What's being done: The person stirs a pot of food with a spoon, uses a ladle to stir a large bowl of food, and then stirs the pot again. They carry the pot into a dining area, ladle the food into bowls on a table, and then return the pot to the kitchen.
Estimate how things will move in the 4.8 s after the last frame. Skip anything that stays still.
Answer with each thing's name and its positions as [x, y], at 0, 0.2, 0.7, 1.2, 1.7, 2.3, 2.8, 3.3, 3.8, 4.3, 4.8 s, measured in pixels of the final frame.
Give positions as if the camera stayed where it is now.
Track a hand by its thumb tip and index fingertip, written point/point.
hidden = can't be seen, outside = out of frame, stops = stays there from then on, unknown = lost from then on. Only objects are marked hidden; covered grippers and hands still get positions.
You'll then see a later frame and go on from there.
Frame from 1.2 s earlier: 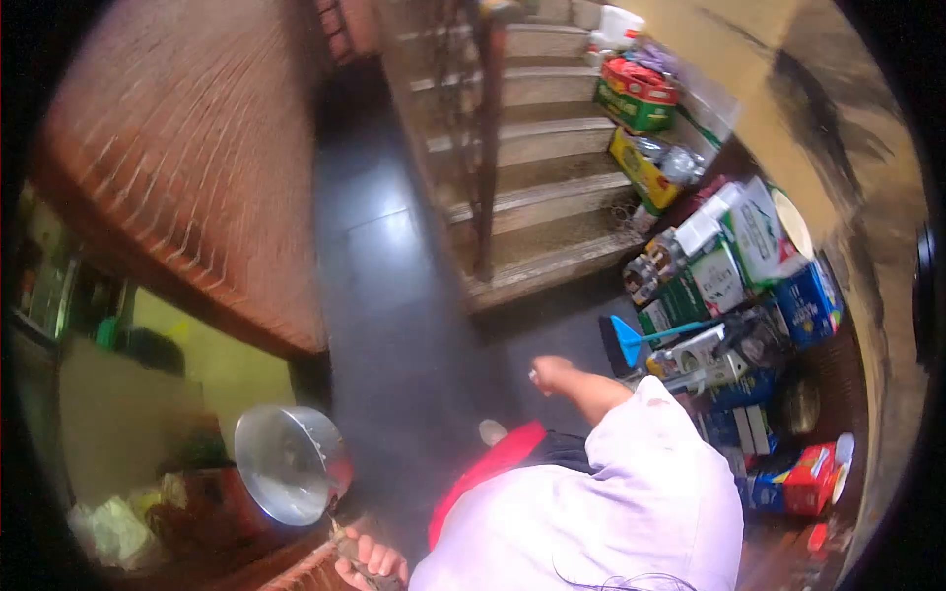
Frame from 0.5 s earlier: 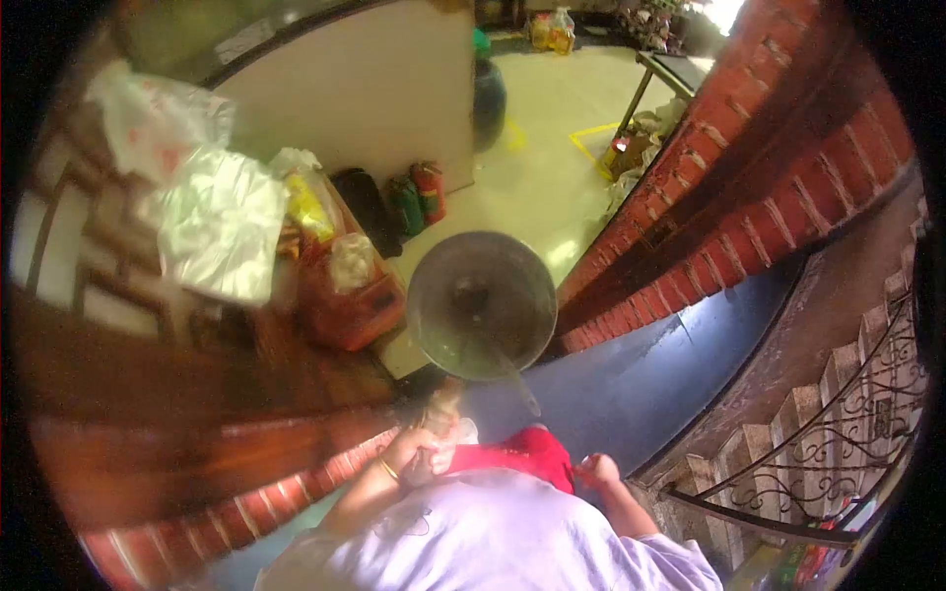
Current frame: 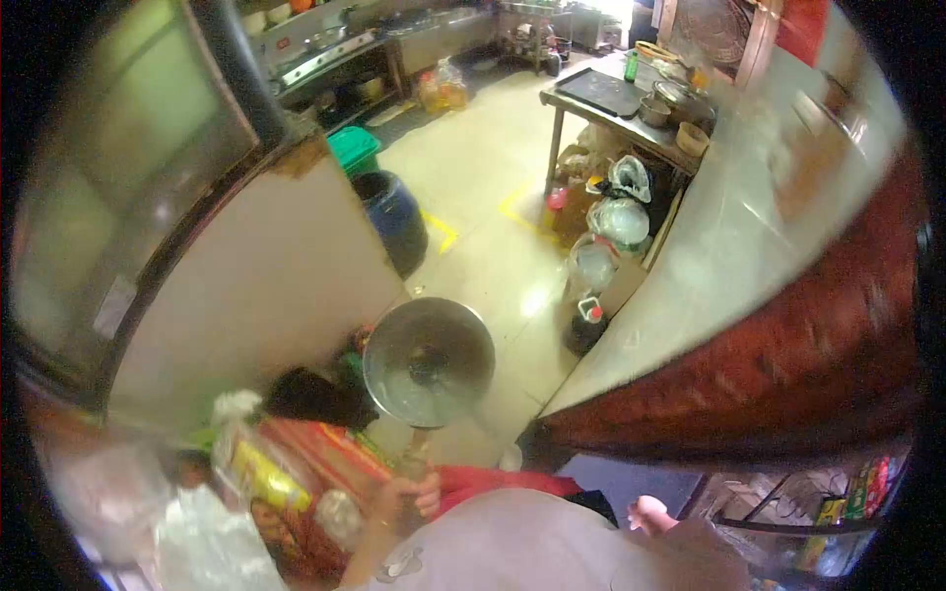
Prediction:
metal saucepan with wooden handle: [429, 363] [423, 284] [429, 130] [410, 79] [435, 56] [517, 17] [561, 25] [623, 50] [635, 59] stops
crumpled white tissue: [600, 489] [586, 448] [547, 343] [564, 172] [517, 94] [574, 71] [616, 70] [616, 70] [616, 70] [616, 70] hidden
left hand: [411, 487]/[429, 464] [393, 379]/[414, 362] [384, 170]/[401, 167] [400, 102]/[407, 101] [423, 69]/[430, 69] [494, 22]/[501, 24] [533, 21]/[538, 26] [599, 37]/[600, 40] [594, 45]/[595, 49] [584, 33]/[584, 33] [617, 22]/[621, 20]
right hand: [624, 522]/[623, 521] [590, 492]/[592, 492] [541, 323]/[547, 327] [559, 154]/[561, 154] [517, 80]/[516, 80] [572, 59]/[574, 58] [591, 59]/[597, 56] [588, 58]/[589, 61] [595, 59]/[596, 63] [579, 67]/[578, 69] [619, 42]/[621, 44]

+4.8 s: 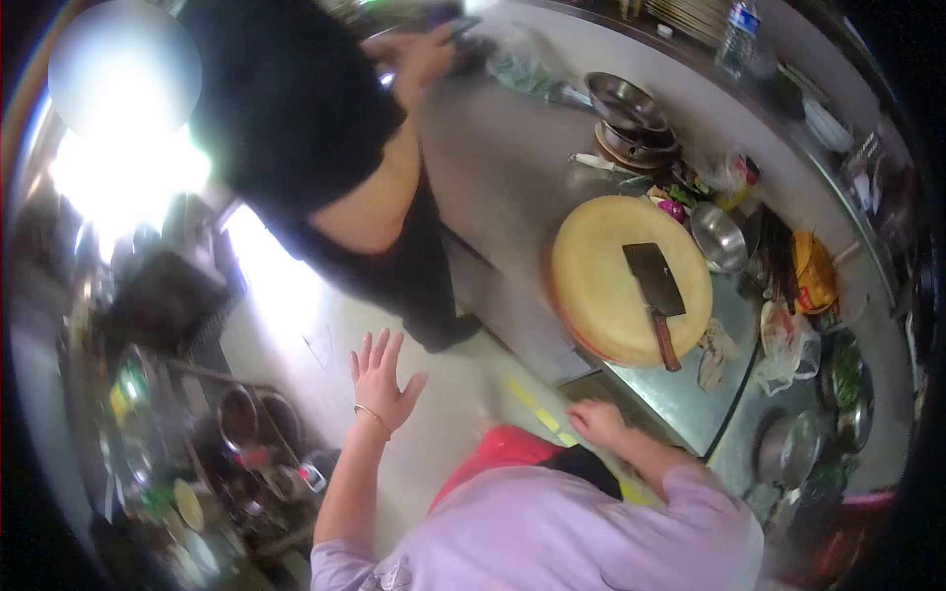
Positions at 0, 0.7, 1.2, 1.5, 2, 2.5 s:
stainless steel cabinet door: [513, 325] [500, 320] [490, 316] [485, 314] [496, 315] [490, 365]
left hand: [420, 371]/[402, 337] [402, 269]/[409, 232] [398, 275]/[389, 234] [416, 226]/[420, 232] [423, 221]/[426, 213] [337, 341]/[343, 324]
right hand: [573, 420]/[570, 411] [496, 271]/[496, 244] [508, 308]/[514, 288] [509, 333]/[519, 315] [361, 378]/[376, 365] [368, 421]/[390, 415]

